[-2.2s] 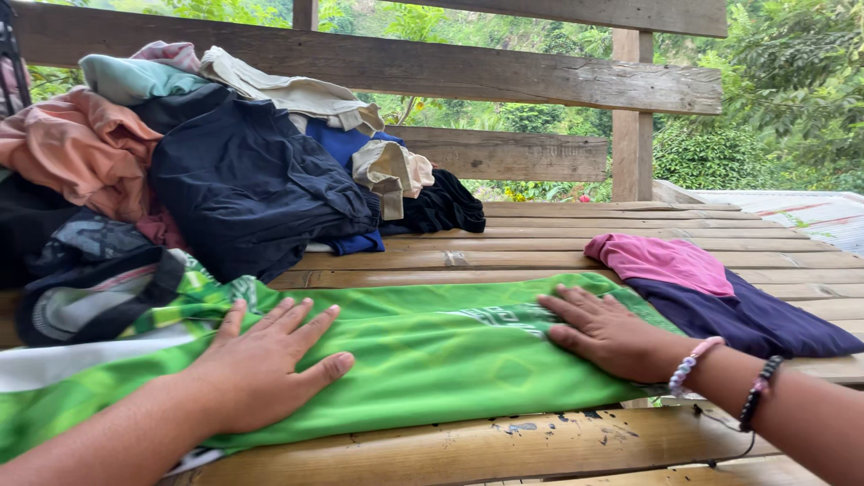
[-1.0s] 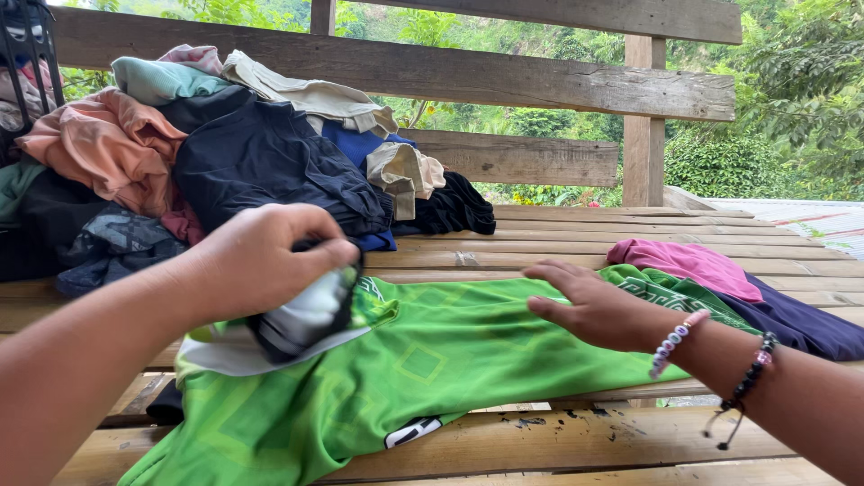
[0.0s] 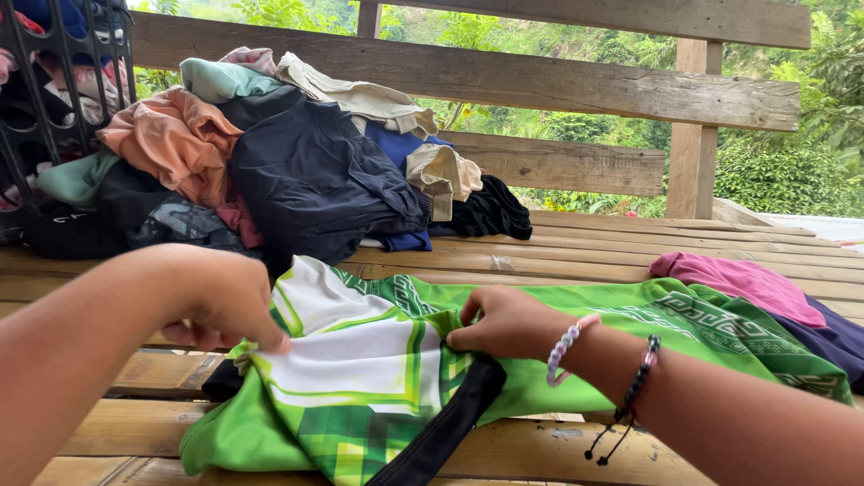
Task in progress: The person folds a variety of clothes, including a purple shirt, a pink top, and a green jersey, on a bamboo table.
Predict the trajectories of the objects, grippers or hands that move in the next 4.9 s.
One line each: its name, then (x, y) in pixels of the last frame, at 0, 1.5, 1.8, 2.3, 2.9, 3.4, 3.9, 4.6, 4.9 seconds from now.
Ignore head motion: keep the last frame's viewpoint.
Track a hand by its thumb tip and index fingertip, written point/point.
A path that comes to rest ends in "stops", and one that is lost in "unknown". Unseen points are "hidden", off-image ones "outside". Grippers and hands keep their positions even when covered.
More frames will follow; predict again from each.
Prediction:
green jersey: (502, 367) (492, 350) (497, 350) (505, 357) (517, 374) (519, 382) (511, 382) (511, 379) (499, 364)
left hand: (287, 353)/(235, 353) (329, 248)/(334, 252) (331, 218)/(336, 237) (333, 272)/(312, 267) (367, 309)/(319, 310) (275, 408)/(223, 387) (282, 304)/(273, 313) (312, 350)/(281, 348) (315, 291)/(303, 283)
right hand: (450, 338)/(467, 326) (405, 237)/(380, 219) (457, 194)/(435, 183) (465, 264)/(472, 262) (469, 368)/(495, 369) (464, 338)/(452, 323) (473, 359)/(440, 354) (460, 351)/(452, 323) (463, 319)/(476, 307)

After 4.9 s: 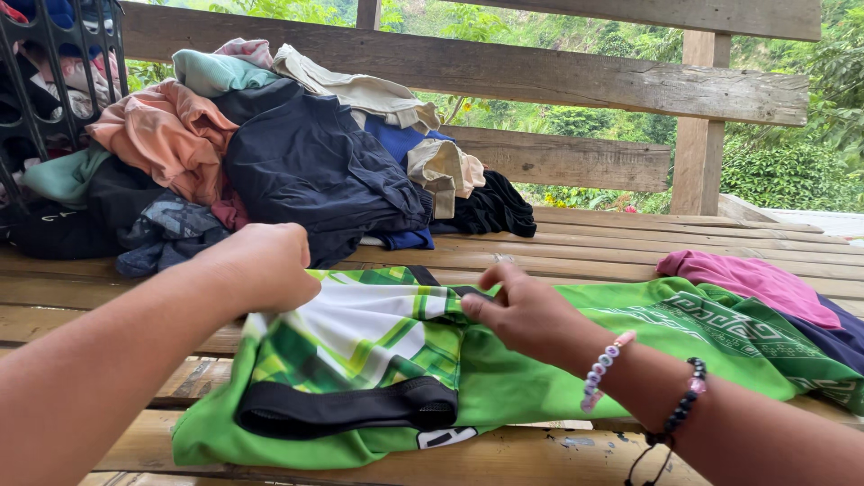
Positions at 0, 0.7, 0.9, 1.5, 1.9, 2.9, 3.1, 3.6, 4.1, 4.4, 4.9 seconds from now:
green jersey: (499, 364) (497, 359) (500, 359) (496, 361) (499, 363) (499, 361) (495, 369) (495, 376) (495, 376) (486, 373) (484, 351)
left hand: (309, 289)/(297, 280) (419, 396)/(421, 350) (395, 315)/(386, 290) (330, 248)/(316, 221) (303, 301)/(309, 242) (305, 304)/(302, 254) (366, 270)/(386, 253) (397, 312)/(355, 293) (377, 330)/(347, 291) (340, 316)/(274, 299) (321, 316)/(299, 309)
right hand: (463, 318)/(476, 306) (490, 288)/(489, 278) (477, 289)/(486, 286) (457, 279)/(492, 233) (469, 309)/(478, 244) (473, 305)/(478, 297) (451, 300)/(446, 281) (444, 346)/(436, 311) (466, 329)/(473, 288) (465, 347)/(464, 299) (405, 478)/(369, 374)

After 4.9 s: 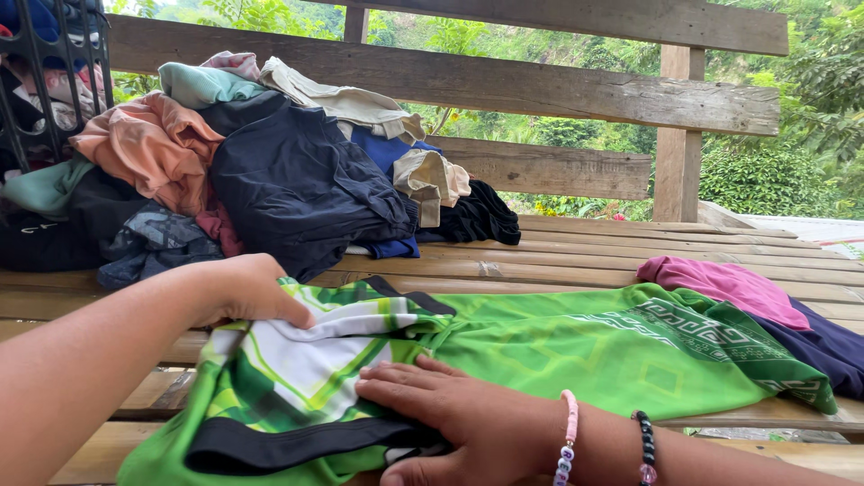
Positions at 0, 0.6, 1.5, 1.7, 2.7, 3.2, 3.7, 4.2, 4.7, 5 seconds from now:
green jersey: (473, 358) (438, 360) (437, 360) (435, 359) (393, 371) (381, 368) (369, 365) (371, 362) (502, 353) (501, 340)
left hand: (308, 327)/(286, 321) (237, 302)/(247, 261) (332, 319)/(327, 301) (327, 322)/(329, 308) (395, 335)/(387, 301) (392, 297)/(384, 297) (508, 391)/(499, 336) (486, 364)/(437, 310) (551, 352)/(513, 282) (481, 311)/(472, 270)
right hand: outside/(356, 385) (601, 304)/(589, 286) (665, 314)/(683, 288) (662, 315)/(679, 300) (534, 250)/(525, 252) (535, 320)/(557, 318) (540, 283)/(558, 295) (531, 300)/(540, 313) (624, 263)/(619, 276) (559, 179)/(557, 201)

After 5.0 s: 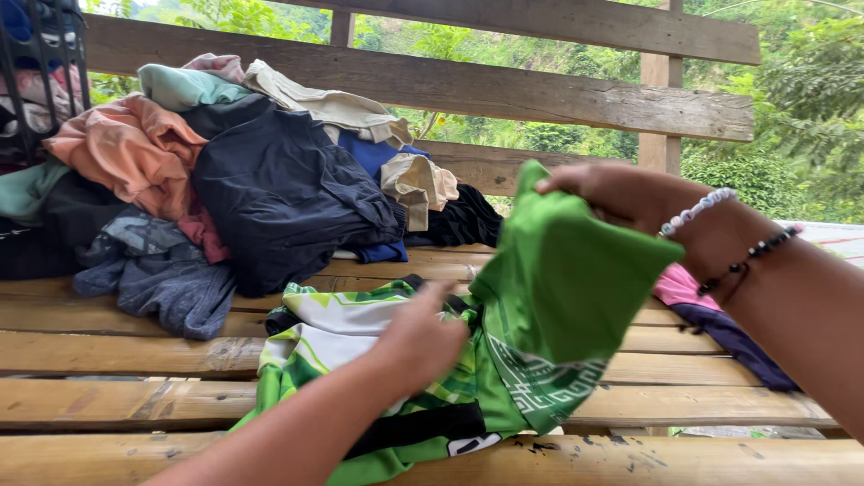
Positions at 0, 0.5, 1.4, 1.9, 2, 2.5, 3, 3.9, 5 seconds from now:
green jersey: (486, 344) (376, 376) (400, 366) (443, 371) (450, 363) (448, 352) (512, 317) (496, 361) (494, 358)
left hand: (466, 315)/(458, 275) (309, 281)/(344, 299) (326, 324)/(319, 323) (435, 323)/(438, 306) (460, 281)/(441, 301) (445, 246)/(472, 270) (385, 261)/(435, 264) (417, 299)/(416, 309) (410, 313)/(399, 318)
right hand: (544, 184)/(542, 206) (413, 316)/(408, 300) (469, 337)/(456, 308) (482, 319)/(495, 268) (478, 296)/(498, 247) (506, 233)/(487, 209) (570, 188)/(539, 205) (533, 323)/(559, 326) (532, 306)/(537, 288)

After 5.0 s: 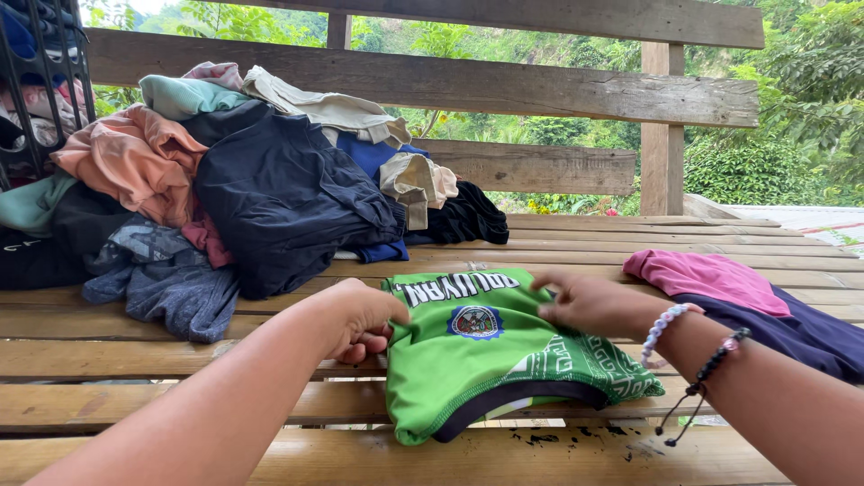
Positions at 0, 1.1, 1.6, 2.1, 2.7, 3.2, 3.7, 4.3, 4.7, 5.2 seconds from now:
green jersey: (499, 351) (488, 345) (472, 328) (476, 322) (478, 326) (486, 333) (477, 331) (461, 358) (467, 363) (476, 360)
left hand: (414, 308)/(404, 313) (374, 248)/(375, 256) (379, 244)/(373, 251) (396, 258)/(394, 253) (397, 260)/(402, 263) (473, 288)/(458, 259) (475, 297)/(462, 276) (401, 274)/(413, 256) (450, 302)/(397, 302) (461, 321)/(426, 245)
right hand: (536, 298)/(541, 280) (524, 260)/(529, 268) (528, 256)/(530, 267) (530, 265)/(539, 268) (540, 262)/(550, 262) (489, 290)/(501, 265) (482, 304)/(482, 276) (525, 301)/(565, 318) (489, 314)/(474, 310) (522, 320)/(581, 352)

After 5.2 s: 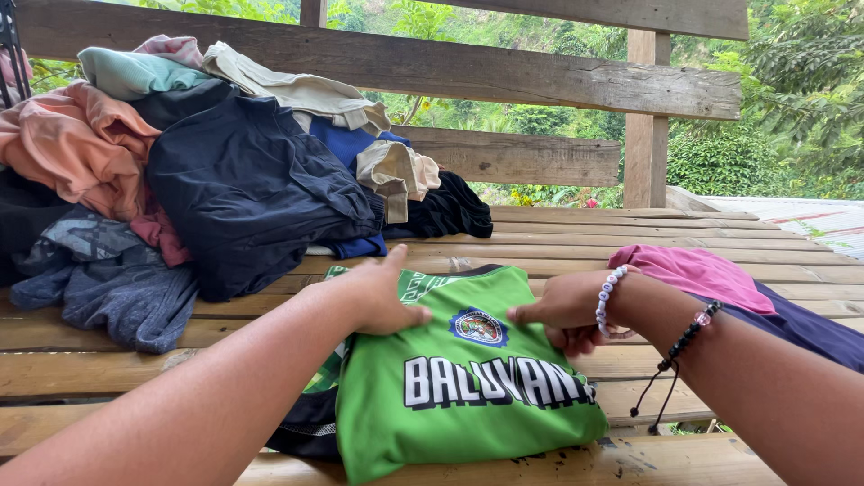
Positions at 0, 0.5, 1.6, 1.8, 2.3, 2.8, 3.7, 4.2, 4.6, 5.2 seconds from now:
left hand: (442, 327)/(406, 244) (375, 318)/(344, 321) (333, 284)/(288, 296) (383, 317)/(344, 334) (320, 330)/(305, 348) (380, 310)/(356, 341) (465, 354)/(430, 308) (465, 354)/(428, 313) (454, 337)/(400, 305) (439, 331)/(381, 300)
right hand: (507, 323)/(568, 357) (519, 316)/(518, 285) (534, 312)/(533, 301) (539, 315)/(534, 305) (538, 318)/(533, 306) (534, 301)/(529, 305) (529, 275)/(522, 283) (533, 281)/(522, 286) (541, 270)/(529, 269) (540, 295)/(536, 314)

